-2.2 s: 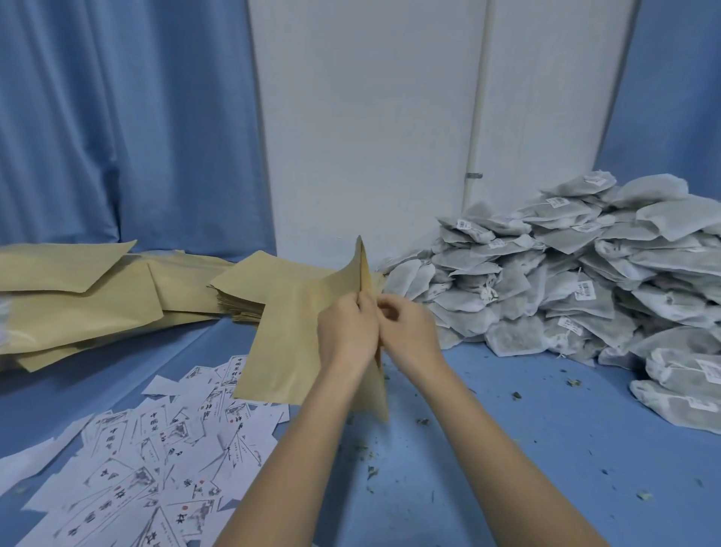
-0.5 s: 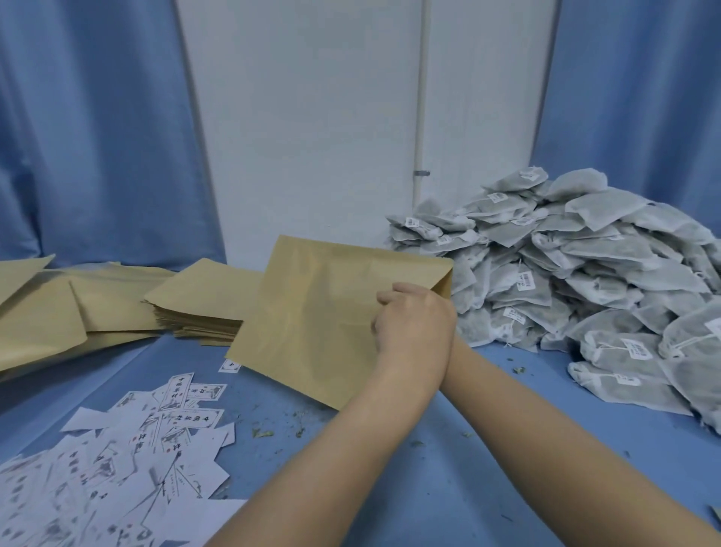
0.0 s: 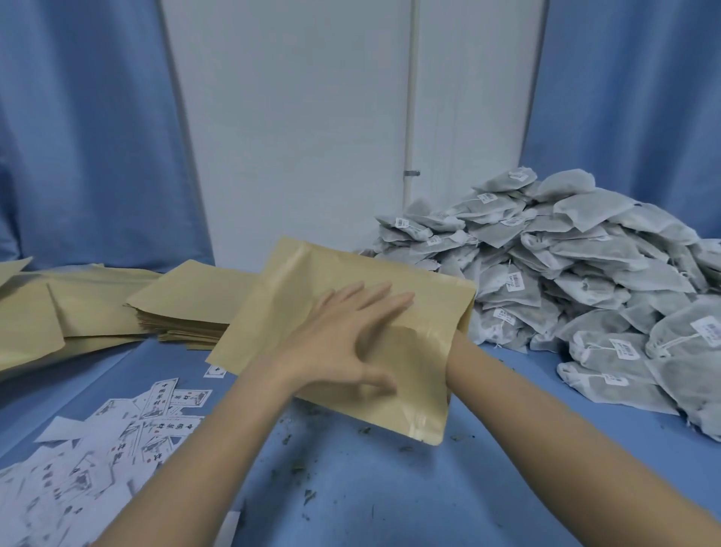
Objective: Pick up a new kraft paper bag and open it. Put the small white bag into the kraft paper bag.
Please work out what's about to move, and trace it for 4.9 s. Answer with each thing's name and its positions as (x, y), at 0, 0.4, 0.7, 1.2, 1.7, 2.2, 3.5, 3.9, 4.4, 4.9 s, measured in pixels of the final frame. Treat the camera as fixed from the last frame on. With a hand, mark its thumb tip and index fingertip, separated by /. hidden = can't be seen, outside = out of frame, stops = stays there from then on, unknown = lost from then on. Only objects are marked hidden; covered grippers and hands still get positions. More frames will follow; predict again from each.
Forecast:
kraft paper bag with window: (344, 338) (351, 338) (416, 364) (441, 362) (435, 357) (461, 361) (454, 362) (483, 367) (472, 369) (460, 367)
small white sachet: (608, 351) (608, 351) (608, 351) (612, 347) (577, 320) hidden hidden hidden hidden hidden
small white sachet: (616, 388) (616, 388) (616, 388) (616, 388) (616, 388) (616, 388) (591, 349) hidden hidden hidden
small white sachet: hidden (702, 378) (702, 378) (702, 378) (702, 378) (702, 378) (702, 378) (702, 378) (670, 387) (611, 336)
left hand: (403, 377)/(414, 288) (408, 359)/(410, 295) (476, 376)/(471, 320) (505, 371)/(497, 321) (496, 358)/(488, 311) (520, 378)/(521, 326) (514, 378)/(516, 327) (542, 388)/(546, 334) (536, 384)/(535, 329) (523, 378)/(520, 328)

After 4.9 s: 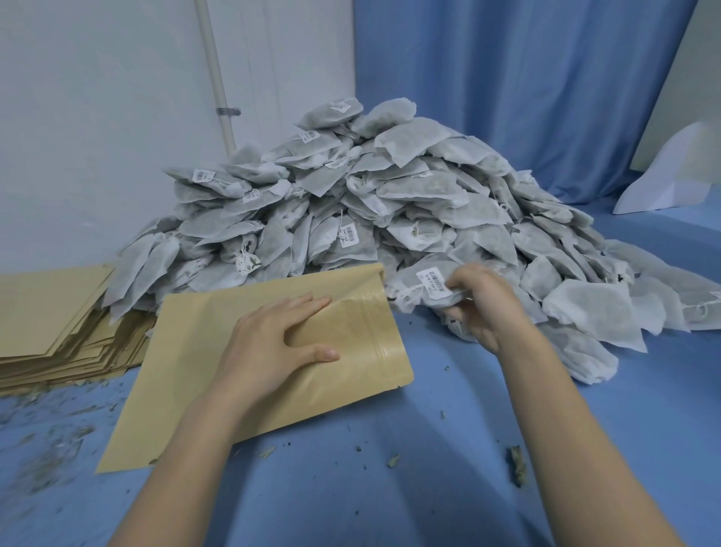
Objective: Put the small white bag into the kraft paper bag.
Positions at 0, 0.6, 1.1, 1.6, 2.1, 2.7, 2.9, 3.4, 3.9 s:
kraft paper bag with window: (261, 361) (279, 363) (257, 369) (276, 371) (269, 380) (259, 380) stops
small white sachet: (508, 266) (508, 266) (463, 304) hidden hidden hidden hidden hidden hidden
small white sachet: (452, 291) (452, 291) (452, 291) (452, 291) (455, 293) (446, 300) (441, 305) (432, 326) (426, 336)
left hand: (340, 355)/(335, 294) (355, 361)/(355, 300) (340, 356)/(334, 297) (355, 361)/(359, 303) (350, 363)/(353, 309) (340, 359)/(344, 305) stops
right hand: (443, 283)/(451, 273) (393, 313)/(374, 306) (450, 305)/(495, 283) (373, 323)/(372, 324) (442, 313)/(444, 296) (440, 294)/(474, 282) (439, 313)/(453, 297) (440, 304)/(466, 311) (406, 315)/(404, 300)

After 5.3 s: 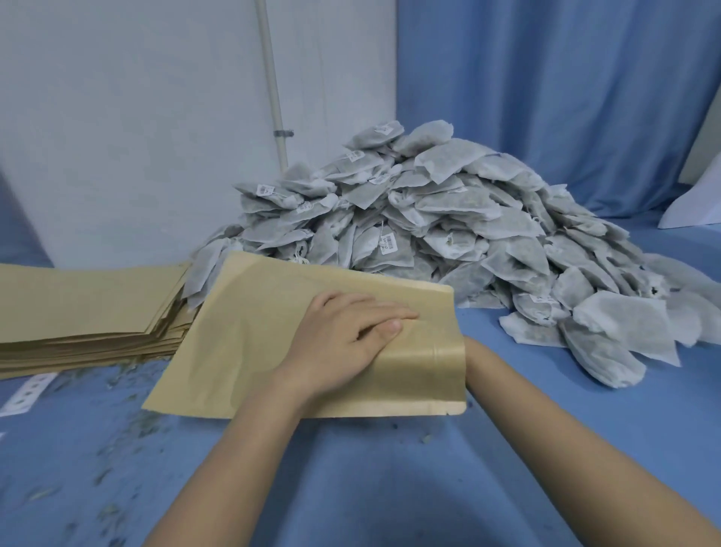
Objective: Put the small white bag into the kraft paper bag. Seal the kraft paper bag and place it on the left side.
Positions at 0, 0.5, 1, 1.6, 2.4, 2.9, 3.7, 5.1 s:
kraft paper bag with window: (315, 344) outside outside outside outside outside outside (11, 373)
left hand: (401, 313)/(421, 309) (86, 367)/(131, 345) outside outside outside outside outside outside

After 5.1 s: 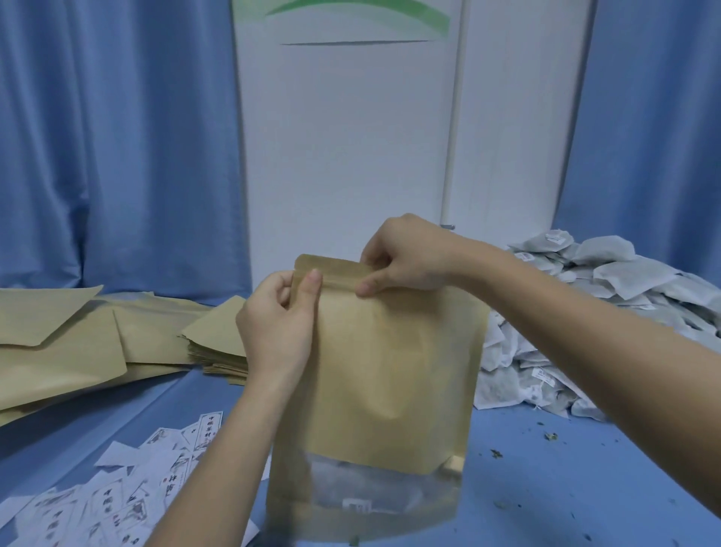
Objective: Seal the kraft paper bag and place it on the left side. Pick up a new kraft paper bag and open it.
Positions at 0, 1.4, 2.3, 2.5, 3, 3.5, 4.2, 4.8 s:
kraft paper bag with window: (377, 397) (386, 379) (381, 381) (380, 381) (355, 355) (366, 376) outside outside
kraft paper bag with window: (220, 327) (220, 327) (220, 327) (220, 327) (220, 327) (220, 327) (270, 332) (247, 341)
left hand: (316, 268)/(314, 292) (339, 272)/(334, 283) (306, 272)/(309, 287) (306, 270)/(309, 286) (315, 330)/(306, 320) (298, 353)/(329, 360) (174, 343)/(196, 352) (266, 348)/(268, 350)
right hand: (353, 288)/(378, 284) (331, 279)/(373, 268) (405, 233)/(450, 273) (419, 230)/(460, 272) (410, 316)/(402, 309) (421, 360)/(403, 363) (220, 322)/(237, 325) (281, 368)/(269, 359)

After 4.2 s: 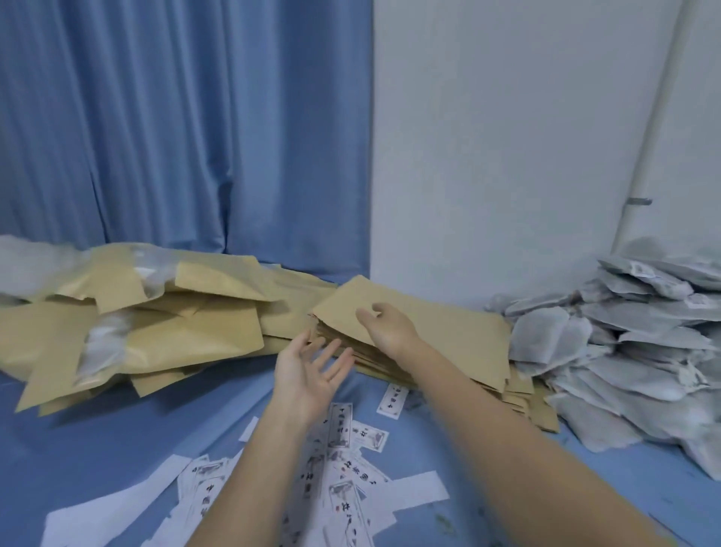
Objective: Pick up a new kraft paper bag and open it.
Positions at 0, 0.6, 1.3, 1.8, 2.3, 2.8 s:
kraft paper bag with window: (422, 329) (434, 356) hidden hidden hidden hidden
left hand: (316, 328)/(334, 337) (416, 347)/(419, 350) (363, 431)/(413, 348) (540, 375)/(490, 349) (497, 366)/(512, 416) (489, 403)/(502, 424)
right hand: (359, 307)/(372, 310) (433, 375)/(416, 359) (563, 343)/(561, 354) (524, 396)/(512, 395) (507, 417)/(493, 424) (515, 435)/(496, 438)

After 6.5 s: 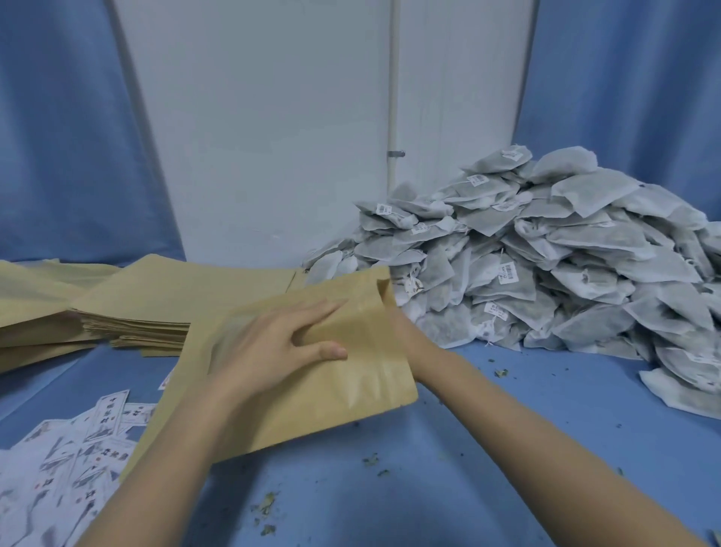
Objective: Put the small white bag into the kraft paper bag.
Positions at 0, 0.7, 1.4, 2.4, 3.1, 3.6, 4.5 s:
kraft paper bag with window: (282, 367) (257, 331) (263, 318) (247, 320) (278, 317) (272, 323) (268, 317)
small white sachet: (397, 259) (394, 257) (356, 267) hidden hidden hidden hidden
small white sachet: (439, 271) (439, 271) (439, 271) (412, 263) (369, 261) hidden hidden
small white sachet: hidden (378, 288) (378, 288) (378, 288) hidden hidden (369, 269)
left hand: (349, 355)/(353, 299) (325, 304)/(313, 264) (324, 307)/(317, 263) (319, 298)/(309, 257) (333, 307)/(330, 262) (329, 311)/(330, 268) (322, 305)/(318, 261)
right hand: (361, 317)/(359, 326) (419, 261)/(406, 244) (345, 288)/(353, 301) (431, 250)/(443, 243) (357, 270)/(365, 256) (345, 300)/(331, 274) (374, 263)/(374, 272)

